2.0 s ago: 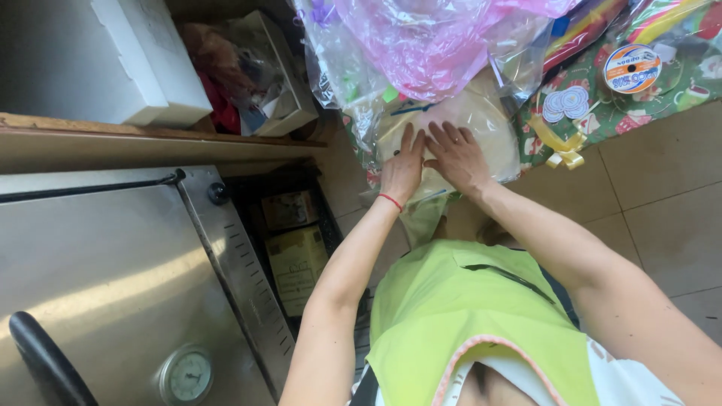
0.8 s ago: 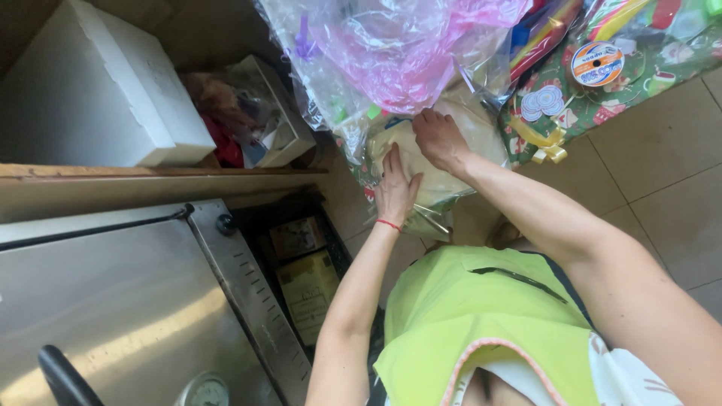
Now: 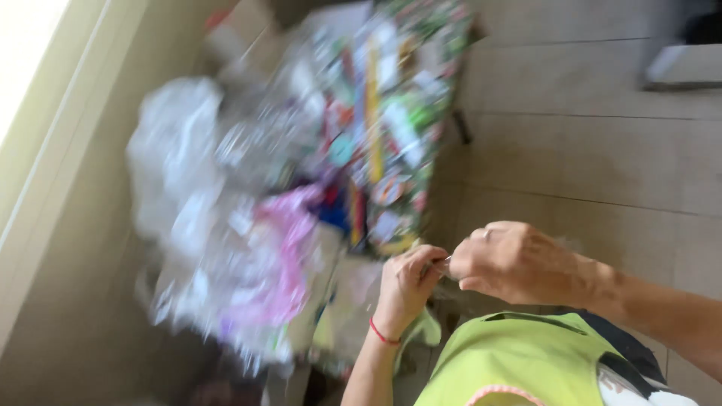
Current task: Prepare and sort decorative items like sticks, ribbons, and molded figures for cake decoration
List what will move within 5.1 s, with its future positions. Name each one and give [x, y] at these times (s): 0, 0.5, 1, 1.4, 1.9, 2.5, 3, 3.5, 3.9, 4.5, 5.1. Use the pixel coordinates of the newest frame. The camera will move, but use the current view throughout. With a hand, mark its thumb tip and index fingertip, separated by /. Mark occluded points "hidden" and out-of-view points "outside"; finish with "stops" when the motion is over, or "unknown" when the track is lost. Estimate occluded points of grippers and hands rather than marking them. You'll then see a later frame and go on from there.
clear cellophane bag: [440, 276] outside outside outside outside outside outside outside outside outside outside
left hand: [444, 264]/[443, 260] outside outside outside outside outside outside outside outside outside outside
right hand: [468, 277]/[462, 259] outside outside outside outside outside outside outside outside outside outside

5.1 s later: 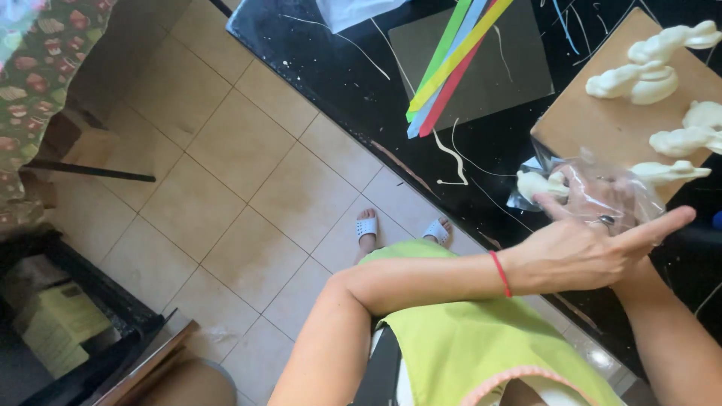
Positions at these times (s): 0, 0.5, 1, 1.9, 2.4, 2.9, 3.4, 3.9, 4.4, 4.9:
clear cellophane bag: [596, 194] [598, 220] [592, 232] stops
clear cellophane bag: [479, 62] [479, 62] [544, 41] [472, 188] [426, 217] [423, 222] [436, 231] [431, 290] [539, 143] [602, 134]
white molded bunny: [539, 185] [546, 194] [539, 204] stops
white molded bunny: [668, 173] [668, 173] [668, 173] [668, 173] [668, 173] [668, 173] [668, 173] [668, 173] [646, 173] [631, 193]
left hand: [619, 242]/[645, 232] [524, 109]/[515, 80] [547, 69]/[546, 70] [414, 181]/[401, 187] [384, 210]/[374, 232] [425, 222]/[384, 240] [425, 183]/[434, 179] [478, 231]/[493, 247] [499, 145]/[546, 137] [526, 167]/[619, 114]
right hand: [543, 196]/[548, 185] [564, 206]/[571, 181] [656, 262]/[657, 249] [544, 204]/[547, 224] [479, 185]/[528, 149] [456, 209]/[467, 226] [433, 264]/[447, 253] outside [645, 193]/[651, 166] [641, 236]/[681, 202]

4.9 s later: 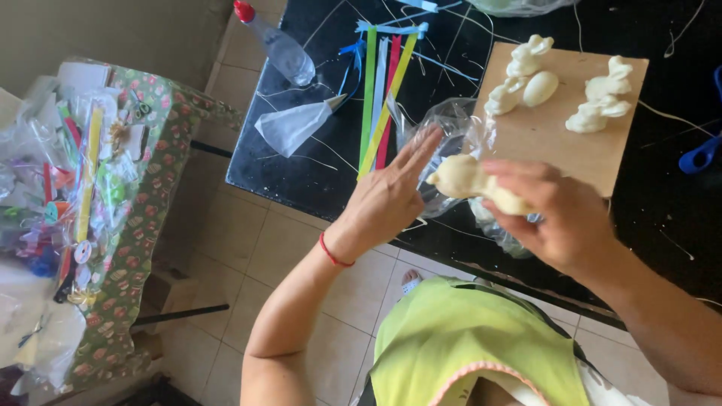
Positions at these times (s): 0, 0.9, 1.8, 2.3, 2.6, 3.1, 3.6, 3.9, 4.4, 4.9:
clear cellophane bag: [446, 147] [404, 152] [425, 178] stops
white molded bunny: [474, 180] hidden [436, 183] stops
yellow pull-bow ribbon: [388, 104] [388, 104] [388, 104] [388, 104] [405, 72] [394, 80] [353, 235] [340, 331] [276, 355] [155, 381]
left hand: [406, 190]/[439, 131] [421, 170]/[455, 136] [356, 164]/[366, 135] [359, 146]/[364, 145] [409, 89]/[392, 81] [370, 96]/[373, 102] [322, 259]/[325, 258] [315, 305]/[349, 307] [251, 343]/[267, 330] [162, 361]/[165, 353]
right hand: [492, 209]/[498, 174] [421, 175]/[416, 161] [511, 156]/[482, 148] [645, 131]/[639, 124] [584, 242]/[565, 209] [358, 202]/[357, 196] [365, 218]/[363, 206] [336, 294]/[335, 294] [258, 345]/[248, 348] [114, 400]/outside

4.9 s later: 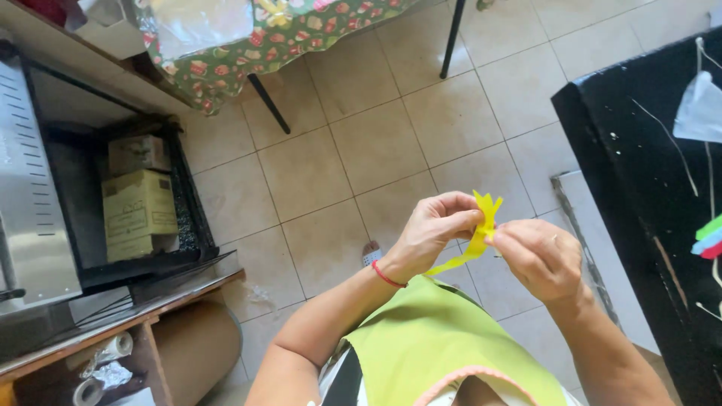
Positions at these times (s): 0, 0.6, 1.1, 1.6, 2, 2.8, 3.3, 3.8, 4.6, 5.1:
yellow pull-bow ribbon: [479, 231] [422, 205] [356, 212] [358, 220] [421, 235] [509, 271] [566, 348] [589, 379] outside outside
red pull-bow ribbon: [711, 250] [711, 250] [711, 250] [711, 250] [711, 250] [711, 250] [711, 250] [711, 250] [711, 250] [715, 200]
left hand: [480, 214]/[482, 207] [419, 207]/[430, 190] [363, 207]/[364, 205] [361, 216]/[361, 221] [424, 219]/[426, 219] [503, 242]/[503, 256] [580, 342]/[581, 345] [599, 373]/[642, 377] outside outside
right hand: [494, 230]/[488, 232] [418, 234]/[418, 238] [356, 201]/[355, 199] [515, 112]/[516, 118] [421, 201]/[422, 207] [539, 246]/[522, 255] [589, 320]/[588, 318] [614, 375]/[604, 368] outside unknown

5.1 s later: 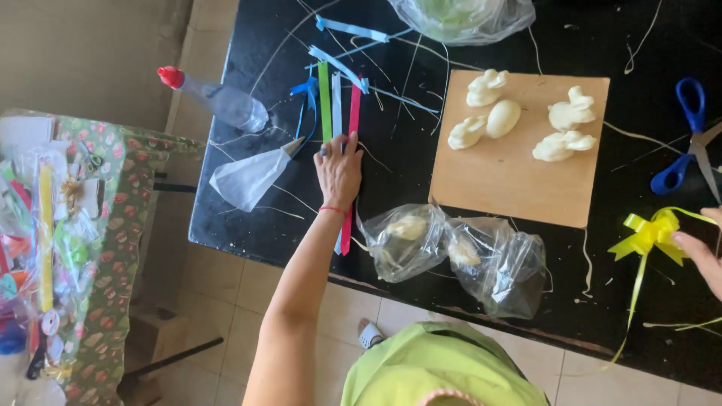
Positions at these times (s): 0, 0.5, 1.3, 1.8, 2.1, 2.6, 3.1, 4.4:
yellow pull-bow ribbon: [598, 291] [646, 229] stops
red pull-bow ribbon: [351, 164] [325, 151] [213, 374] outside outside outside outside [278, 398]
left hand: [359, 149]/[354, 133] [305, 137]/[309, 131] [175, 386]/[175, 387] [166, 396]/[181, 383] outside outside outside [282, 390]/[280, 385]

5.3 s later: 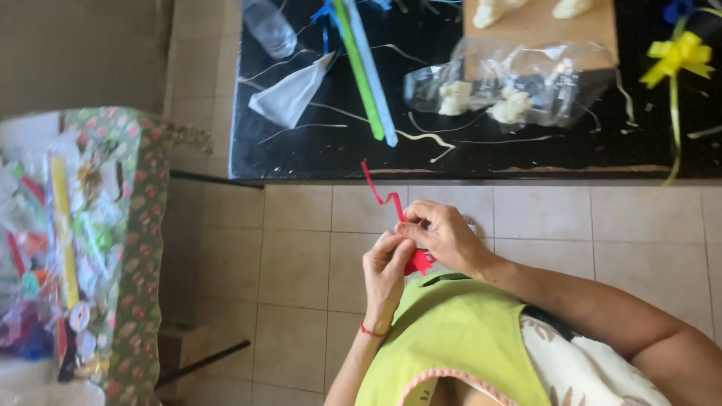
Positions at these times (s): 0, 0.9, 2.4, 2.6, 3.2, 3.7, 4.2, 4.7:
red pull-bow ribbon: [416, 257] [408, 260] [420, 250] [430, 253] [582, 183] [622, 86] [657, 2] hidden
light blue pull-bow ribbon: [373, 70] [373, 70] [373, 70] [373, 70] [373, 70] [370, 79] [358, 13] [399, 125]
left hand: [413, 240]/[420, 247] [397, 244]/[391, 253] [434, 258]/[437, 240] [373, 256]/[418, 255] [416, 180]/[420, 211] [372, 35]/[354, 13] outside [372, 138]/[382, 137]
right hand: [398, 228]/[405, 235] [389, 224]/[394, 243] [424, 250]/[410, 258] [442, 244]/[437, 251] [624, 169]/[661, 190] unknown

